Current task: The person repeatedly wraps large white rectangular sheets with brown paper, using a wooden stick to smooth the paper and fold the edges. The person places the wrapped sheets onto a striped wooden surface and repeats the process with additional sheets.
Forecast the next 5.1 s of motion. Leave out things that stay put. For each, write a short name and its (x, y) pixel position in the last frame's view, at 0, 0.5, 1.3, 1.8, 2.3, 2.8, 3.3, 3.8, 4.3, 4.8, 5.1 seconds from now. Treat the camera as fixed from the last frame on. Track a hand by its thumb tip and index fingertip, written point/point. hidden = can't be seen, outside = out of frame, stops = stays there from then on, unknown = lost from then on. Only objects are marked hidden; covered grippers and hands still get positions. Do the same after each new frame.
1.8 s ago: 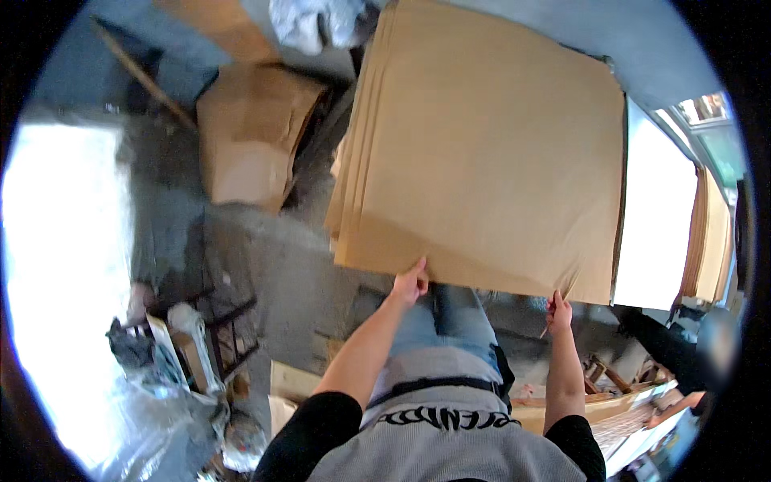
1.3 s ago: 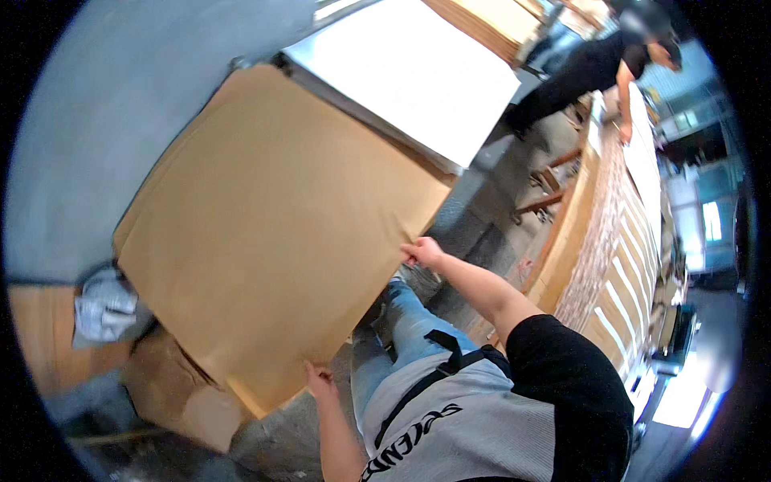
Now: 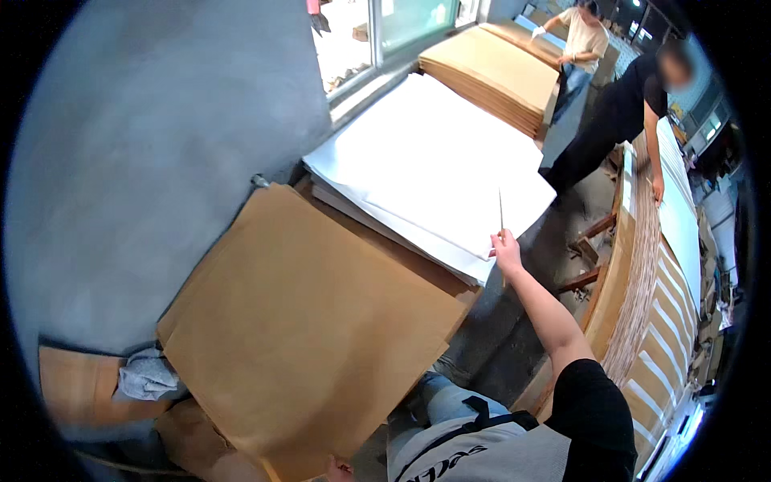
thin wooden stick: (501, 229) (272, 411) (414, 409) (412, 320) (473, 313) (480, 305) (479, 303) (468, 340) (458, 346) (458, 351) (471, 335)
large white sheet: (436, 171) (333, 312) (277, 361) (282, 359) (310, 359) (321, 358) (324, 360) (324, 359) (321, 361) (321, 355) (324, 355)
bunch of brown paper sheets: (307, 331) (247, 381) (422, 346) (396, 391) (269, 455) (270, 443) (268, 444) (243, 441) (228, 433) stops
left hand: (331, 453)/(335, 454) (341, 446)/(345, 445) (347, 445)/(353, 446) (339, 452)/(346, 453) (343, 464)/(349, 463) (327, 465)/(335, 461) (325, 467)/(334, 465) (328, 477)/(335, 475) (323, 481)/(334, 480) (328, 473)/(338, 470) (330, 469)/(339, 467)
right hand: (490, 237)/(492, 241) (291, 416)/(289, 410) (383, 404)/(386, 405) (399, 326)/(406, 331) (456, 310)/(456, 313) (464, 303)/(465, 306) (466, 303)/(465, 307) (457, 341)/(460, 345) (446, 347)/(448, 352) (447, 351)/(449, 356) (456, 331)/(460, 333)

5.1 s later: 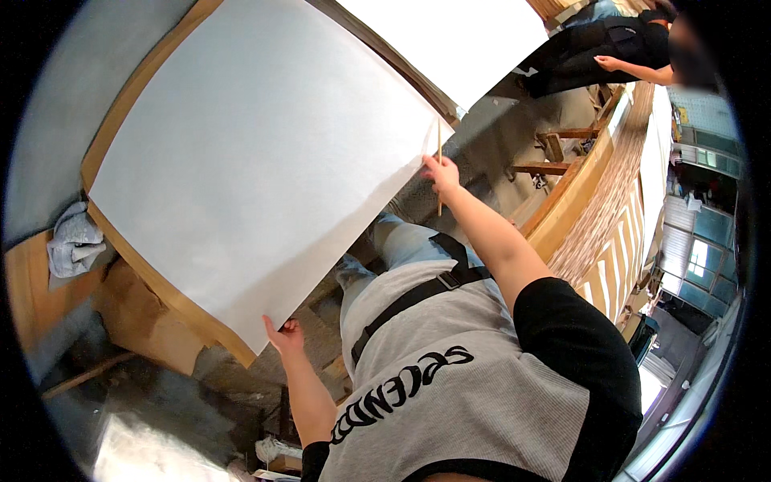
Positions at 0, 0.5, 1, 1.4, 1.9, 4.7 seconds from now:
thin wooden stick: (440, 166) (453, 150) (445, 169) (406, 178) (403, 172) hidden
large white sheet: (265, 163) (267, 162) (264, 161) (270, 159) (294, 139) (714, 189)
bunch of brown paper sheets: (157, 283) (150, 277) (152, 284) (147, 261) (174, 55) (713, 194)
left hand: (264, 317)/(274, 313) (261, 318)/(270, 317) (260, 321)/(270, 319) (251, 337)/(260, 335) (149, 318)/(156, 308) (715, 155)/(716, 162)
right hand: (424, 156)/(427, 161) (443, 136)/(445, 140) (430, 173)/(430, 175) (395, 182)/(404, 200) (396, 183)/(396, 199) (721, 265)/(719, 277)

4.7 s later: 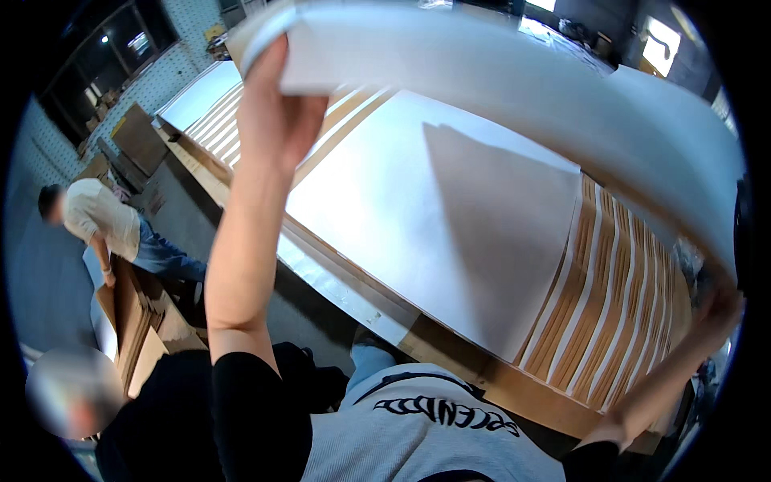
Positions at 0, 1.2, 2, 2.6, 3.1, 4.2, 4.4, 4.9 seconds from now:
thin wooden stick: hidden (506, 364) (510, 366) (505, 370) (514, 360) (496, 384) (531, 375) (536, 231)
large white sheet: (518, 90) (431, 204) (418, 213) (419, 218) (435, 230) (457, 246) (464, 242) (472, 217)
bunch of brown paper sheets: (590, 165) (344, 162) (343, 176) (338, 184) (337, 167) (338, 155) (350, 148) (346, 146)
left hand: (275, 43)/(302, 24) (335, 242)/(339, 240) (300, 236)/(303, 243) (297, 236)/(300, 243) (337, 263)/(338, 258) (333, 266)/(334, 261) (341, 250)/(347, 241) (447, 247)/(459, 228)

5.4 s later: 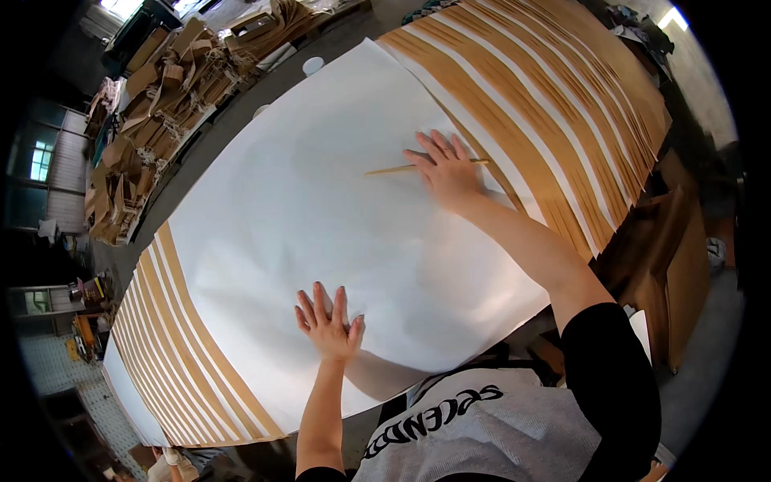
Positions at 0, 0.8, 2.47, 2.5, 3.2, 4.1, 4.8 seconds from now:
thin wooden stick: (422, 166) (433, 145) (501, 68) (499, 71) (488, 55) hidden (494, 123)
left hand: (359, 315)/(341, 290) (338, 276)/(325, 258) (462, 84)/(435, 61) (459, 77)/(433, 54) (453, 72)/(432, 53) (495, 161)/(461, 140) (488, 165)/(461, 144)
right hand: (423, 172)/(411, 152) (437, 152)/(430, 145) (500, 71)/(489, 60) (500, 71)/(489, 60) (501, 59)/(491, 49) (440, 40)/(435, 33) (507, 124)/(499, 112)

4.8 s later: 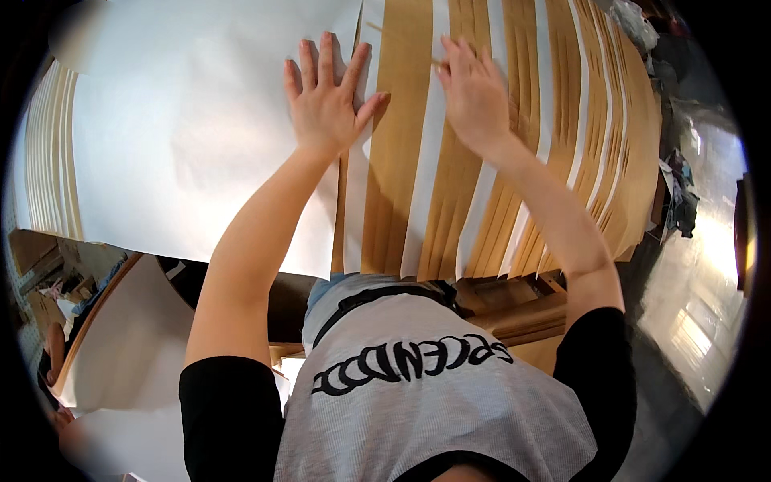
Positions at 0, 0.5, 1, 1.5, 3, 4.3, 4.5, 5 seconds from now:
thin wooden stick: (431, 59) (432, 94) (435, 89) (577, 113) (603, 107) (594, 79) (579, 46) (563, 26)
left hand: (381, 91)/(368, 48) (381, 99)/(368, 55) (373, 92)/(359, 47) (529, 135)/(536, 90) unknown
right hand: (447, 72)/(449, 54) (435, 100)/(443, 91) (433, 89)/(443, 70) (573, 116)/(580, 106) (604, 104)/(604, 99) (596, 81)/(596, 74) (579, 43)/(577, 34) (566, 31)/(568, 22)

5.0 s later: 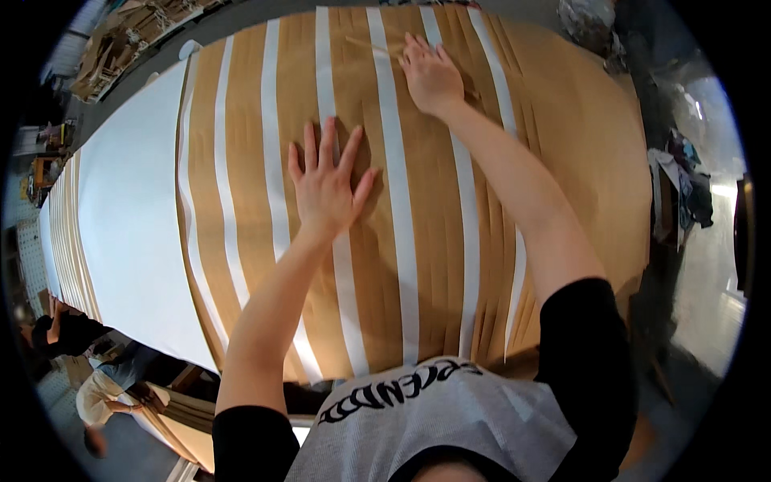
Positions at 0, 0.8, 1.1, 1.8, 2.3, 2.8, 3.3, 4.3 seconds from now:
thin wooden stick: (404, 58) (423, 260) (425, 262) (422, 240) (434, 274) (454, 343) (492, 384) hidden
left hand: (373, 171)/(359, 134) (371, 310)/(362, 277) (378, 306)/(370, 271) (364, 298)/(343, 264) (212, 251)/(183, 237) (212, 239)/(186, 224) (408, 288)/(398, 250) (533, 389)/(536, 380)
right hand: (407, 62)/(409, 48) (424, 261)/(429, 257) (427, 260)/(433, 259) (430, 245)/(432, 239) (438, 285)/(440, 276) (455, 354)/(462, 349) (487, 393)/(490, 390) (494, 407)/(490, 404)

